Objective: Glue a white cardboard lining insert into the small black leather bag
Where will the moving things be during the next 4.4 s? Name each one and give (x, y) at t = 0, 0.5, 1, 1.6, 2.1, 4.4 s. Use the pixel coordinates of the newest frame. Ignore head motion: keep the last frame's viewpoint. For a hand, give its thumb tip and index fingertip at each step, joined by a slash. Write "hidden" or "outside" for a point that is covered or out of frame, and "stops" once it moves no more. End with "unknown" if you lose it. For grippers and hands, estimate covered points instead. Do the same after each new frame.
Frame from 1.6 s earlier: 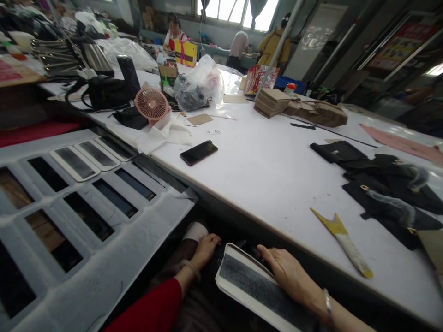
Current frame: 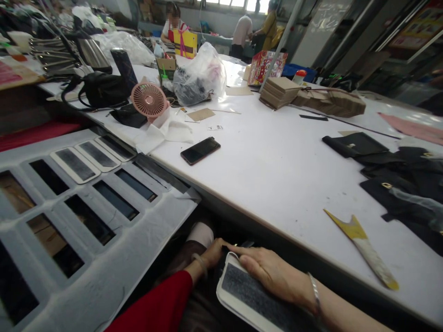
black leather bag with white-edged lining insert: (267, 302) (275, 307) (295, 313) (287, 314) (286, 318) (264, 292)
left hand: (238, 254)/(231, 259) (229, 249)/(238, 246) (241, 260)/(246, 246) (231, 259)/(237, 241) (234, 262)/(241, 242) outside
right hand: (240, 256)/(228, 246) (258, 267)/(242, 247) unknown

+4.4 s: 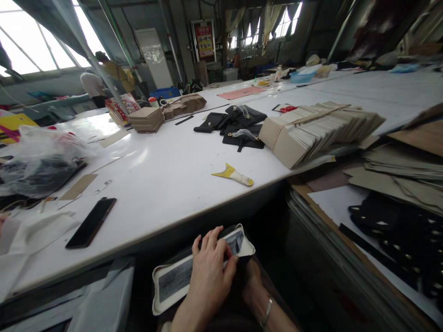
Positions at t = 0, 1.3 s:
left hand: (230, 257)/(231, 259) (211, 273)/(217, 276)
right hand: (245, 248)/(238, 252) (230, 293)/(223, 273)

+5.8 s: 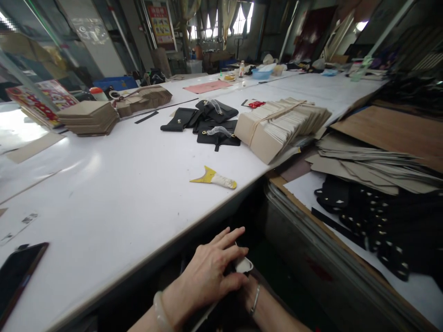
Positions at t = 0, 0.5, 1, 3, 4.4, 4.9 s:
black leather bag with white-edged lining insert: (211, 300) (206, 306) (227, 275) (206, 288) (213, 284) (213, 284)
yellow notched scraper tool: (215, 179) (215, 179) (215, 179) (252, 238) (267, 289) (265, 291)
left hand: (242, 284)/(250, 256) (240, 283)/(248, 258) (246, 298)/(253, 261) (262, 269)/(252, 268) (244, 273)/(254, 229) (244, 271)/(253, 228)

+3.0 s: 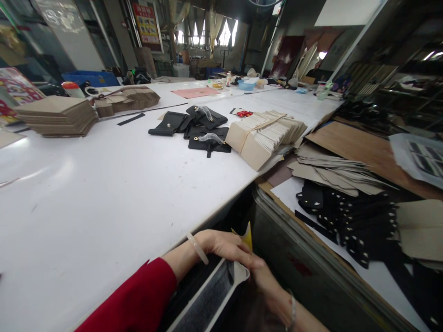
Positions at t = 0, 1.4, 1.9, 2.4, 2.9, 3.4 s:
black leather bag with white-edged lining insert: (208, 302) (213, 296) (213, 296) (213, 295) (213, 294) (207, 299)
yellow notched scraper tool: (247, 243) (266, 293) (264, 296) (261, 296) (258, 297) (248, 296)
left hand: (263, 275)/(251, 274) (244, 280)/(248, 234) (244, 278)/(247, 233) unknown
right hand: (238, 253)/(237, 262) (260, 279)/(265, 296) (258, 279)/(264, 300) (253, 281)/(261, 305) (254, 280)/(258, 302) (246, 277)/(246, 301)

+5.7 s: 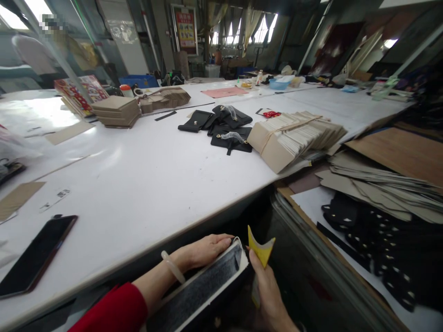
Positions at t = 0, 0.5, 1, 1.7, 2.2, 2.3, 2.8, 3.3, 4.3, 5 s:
black leather bag with white-edged lining insert: (202, 290) (208, 280) (207, 288) (211, 281) (213, 279) (213, 281) (212, 294) (212, 298) (205, 293) (211, 291)
yellow notched scraper tool: (260, 265) (237, 233) (240, 236) (252, 232) (248, 232) (248, 233) (250, 240) (252, 244) (262, 245) (253, 242)
left hand: (236, 239)/(242, 241) (235, 238)/(240, 248) (233, 241)/(231, 259) (230, 241)/(219, 212) (233, 237)/(236, 238) (233, 238)/(237, 239) (235, 245)/(238, 241) (236, 246)/(237, 246) (233, 250)/(240, 249) (235, 248)/(231, 255)
right hand: (251, 248)/(242, 247) (225, 232)/(225, 245) (232, 232)/(236, 241) (234, 216)/(245, 224) (226, 219)/(239, 225) (226, 221)/(239, 226) (227, 226)/(240, 231) (231, 228)/(242, 235) (255, 229)/(261, 255) (241, 228)/(240, 230)

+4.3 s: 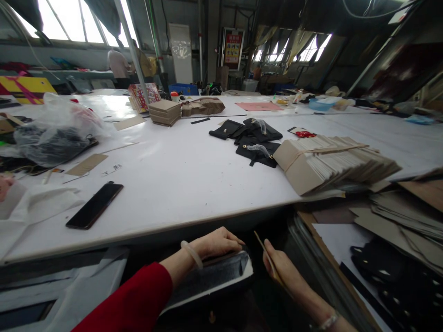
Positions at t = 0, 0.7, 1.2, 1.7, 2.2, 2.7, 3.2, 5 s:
black leather bag with white-edged lining insert: (208, 279) (214, 279) (209, 279) (205, 278) (193, 286) (190, 283) (183, 286) (194, 279)
yellow notched scraper tool: (270, 258) (261, 251) (257, 244) (240, 242) (187, 262) (166, 261) (165, 259) (167, 242)
left hand: (240, 251)/(246, 254) (242, 250)/(238, 255) (237, 248)/(231, 260) (142, 278)/(159, 268) (149, 288)/(163, 276) (147, 293)/(134, 279) (148, 294)/(146, 276) (143, 279)/(163, 264)
right hand: (265, 240)/(266, 269) (252, 233)/(250, 238) (244, 237)/(248, 231) (232, 230)/(241, 239) (170, 255)/(187, 251) (143, 272)/(163, 257) (140, 275)/(159, 257) (155, 236)/(171, 251)

